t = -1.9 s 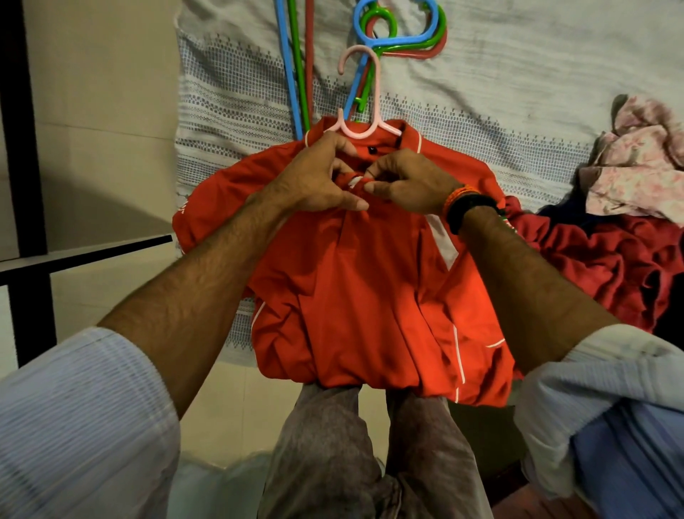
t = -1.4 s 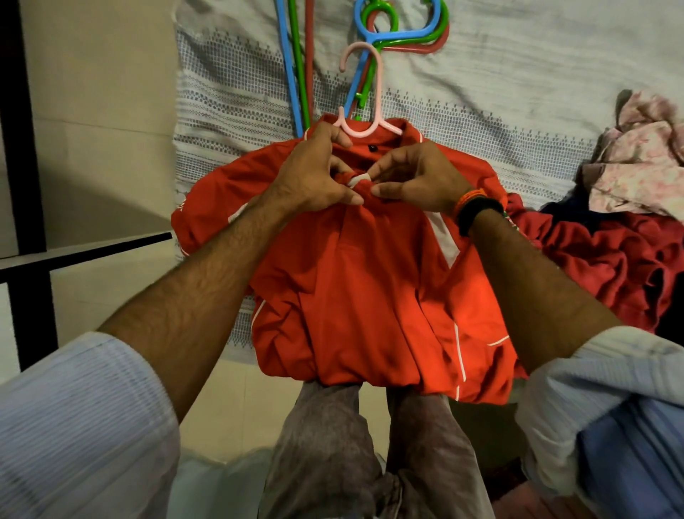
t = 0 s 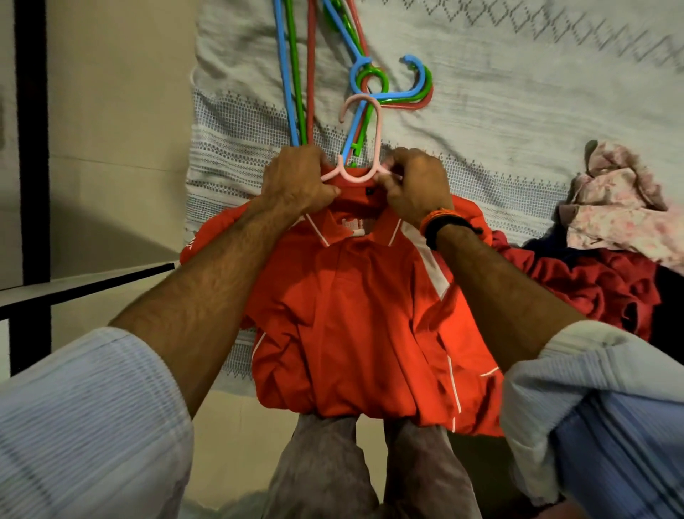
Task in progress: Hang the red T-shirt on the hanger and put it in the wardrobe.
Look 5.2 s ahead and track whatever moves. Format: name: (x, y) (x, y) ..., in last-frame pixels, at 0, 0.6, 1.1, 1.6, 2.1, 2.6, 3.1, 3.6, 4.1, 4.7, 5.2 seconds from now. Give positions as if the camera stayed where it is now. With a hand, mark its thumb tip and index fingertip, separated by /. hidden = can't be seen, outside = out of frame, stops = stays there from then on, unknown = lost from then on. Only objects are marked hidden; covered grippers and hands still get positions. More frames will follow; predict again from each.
orange-red T-shirt with white trim: (353, 310) (386, 378) outside hidden hidden hidden hidden hidden hidden hidden hidden
pink plastic hanger: (359, 173) (418, 237) hidden hidden hidden hidden hidden hidden hidden hidden hidden
left hand: (337, 187)/(328, 164) (371, 234)/(342, 205) unknown
right hand: (380, 179)/(385, 173) (456, 234)/(474, 215) unknown

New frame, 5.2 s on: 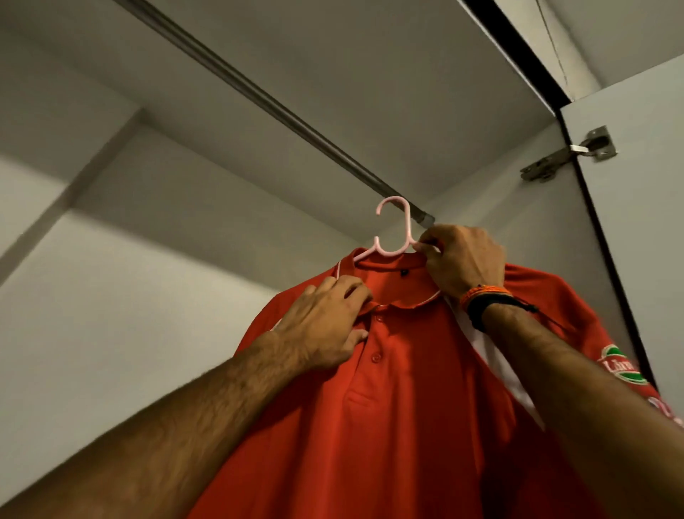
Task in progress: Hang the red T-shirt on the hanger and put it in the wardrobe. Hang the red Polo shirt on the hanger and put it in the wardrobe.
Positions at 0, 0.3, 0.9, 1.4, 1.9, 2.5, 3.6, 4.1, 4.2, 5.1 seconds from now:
orange-red T-shirt with white trim: (401, 401) (410, 369) (407, 336) (419, 346) (438, 374) (421, 401) hidden hidden hidden hidden
pink plastic hanger: (392, 249) (406, 236) (398, 223) (402, 237) (414, 244) (412, 245) hidden hidden hidden hidden
left hand: (370, 330)/(371, 293) (382, 301)/(382, 270) (379, 283)/(374, 258) (379, 305)/(386, 267) (393, 313)/(396, 270) (394, 324)/(381, 278) unknown
right hand: (418, 242)/(421, 241) (428, 230)/(431, 229) (417, 214)/(421, 211) (435, 232)/(428, 226) (439, 249)/(436, 236) (431, 283)/(437, 263) unknown

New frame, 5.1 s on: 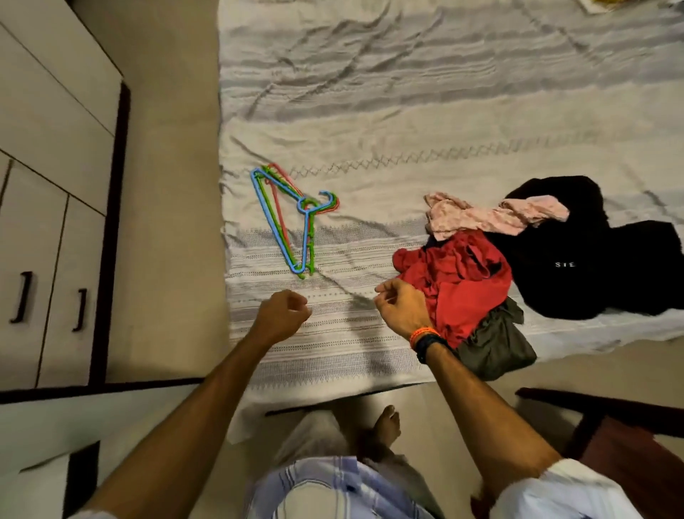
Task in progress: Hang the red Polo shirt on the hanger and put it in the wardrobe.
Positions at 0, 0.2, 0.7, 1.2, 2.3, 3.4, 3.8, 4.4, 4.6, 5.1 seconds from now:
dark red polo shirt: (460, 280) (460, 280) (460, 280) (453, 283) (360, 187) (365, 163) (334, 173) (344, 170) (337, 156) (346, 137)
left hand: (311, 309)/(304, 306) (344, 284)/(338, 284) (411, 270)/(407, 269) (444, 265)/(438, 265) (365, 74)/(364, 73) outside/(328, 18) (361, 48)/(323, 15) (306, 6)/(313, 20) outside (344, 52)/outside
right hand: (381, 299)/(376, 296) (397, 285)/(393, 280) (453, 275)/(453, 267) (461, 273)/(466, 270) (406, 43)/(388, 75) (387, 8)/outside (364, 3)/(355, 21) (334, 28)/(352, 23) (321, 1)/(338, 36) outside/(325, 3)

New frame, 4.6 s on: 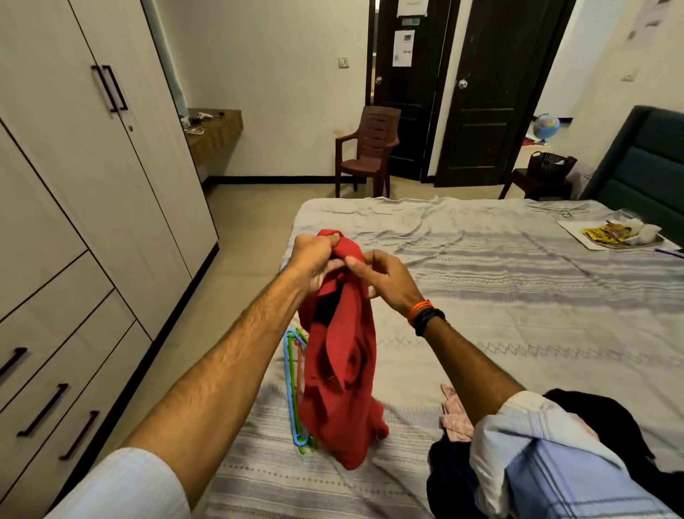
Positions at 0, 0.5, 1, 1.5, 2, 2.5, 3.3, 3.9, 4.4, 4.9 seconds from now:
dark red polo shirt: (342, 353) (352, 339) (360, 353) (351, 355) (340, 373) (297, 403) (271, 495) (276, 448) (282, 446) (282, 446)
blue plastic hanger: (294, 385) (294, 385) (294, 385) (294, 385) (294, 385) (294, 385) (294, 385) (294, 385) (291, 340) (278, 320)
left hand: (339, 239)/(343, 243) (358, 285)/(347, 249) (347, 240)/(353, 246) (336, 269)/(325, 287) (343, 317)/(315, 315) (227, 348)/(229, 350) (253, 454)/(238, 465) (285, 388)/(273, 393) (292, 394)/(282, 399) (287, 394)/(276, 399)
right hand: (345, 261)/(357, 274) (353, 237)/(351, 255) (364, 299)/(378, 276) (367, 253)/(363, 272) (348, 307)/(364, 316) (271, 326)/(293, 335) (272, 441)/(259, 438) (313, 400)/(313, 398) (316, 389)/(321, 392) (310, 351)/(306, 353)

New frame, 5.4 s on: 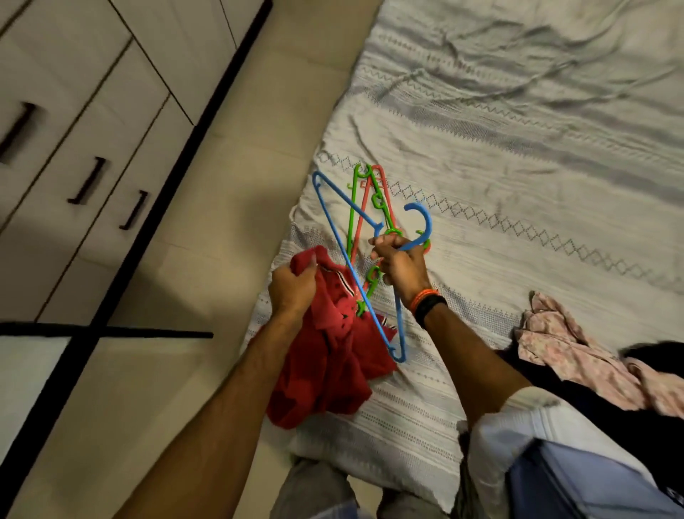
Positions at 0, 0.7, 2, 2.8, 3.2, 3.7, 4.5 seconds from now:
dark red polo shirt: (326, 342) (340, 446) outside outside outside outside (304, 455)
left hand: (311, 253)/(307, 267) (238, 338)/(248, 337) (297, 394)/(328, 367) (256, 460)/(252, 414) (221, 463)/(244, 402) outside/(176, 429) (202, 434)/(142, 369)
right hand: (379, 243)/(376, 248) (463, 382)/(445, 405) (328, 400)/(346, 434) (336, 442)/(293, 482) (314, 485)/(324, 423) (351, 362)/(397, 380) (384, 330)/(369, 327)

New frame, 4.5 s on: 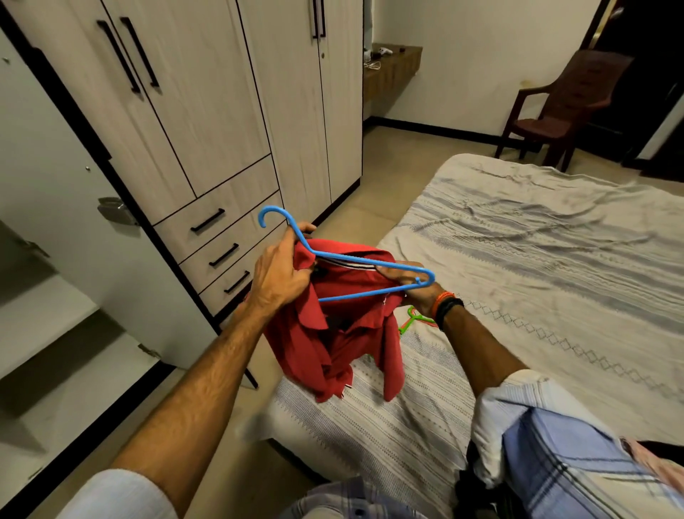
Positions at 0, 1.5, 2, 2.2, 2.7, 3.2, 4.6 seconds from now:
dark red polo shirt: (337, 321) (327, 328) (333, 319) (339, 322) (348, 321) (357, 325) (357, 328)
blue plastic hanger: (326, 271) (327, 275) (328, 271) (328, 279) (342, 275) (353, 281) (348, 287)
left hand: (313, 264)/(311, 228) (311, 272)/(311, 252) (318, 267)/(325, 259) (301, 241)/(303, 251) (317, 245)/(311, 262) (304, 240)/(286, 244) (306, 283)/(305, 283)
right hand: (384, 282)/(378, 282) (349, 240)/(353, 245) (360, 267)/(345, 244) (373, 263)/(368, 251) (384, 263)/(387, 256) (392, 271)/(395, 261) (395, 280)/(391, 271)

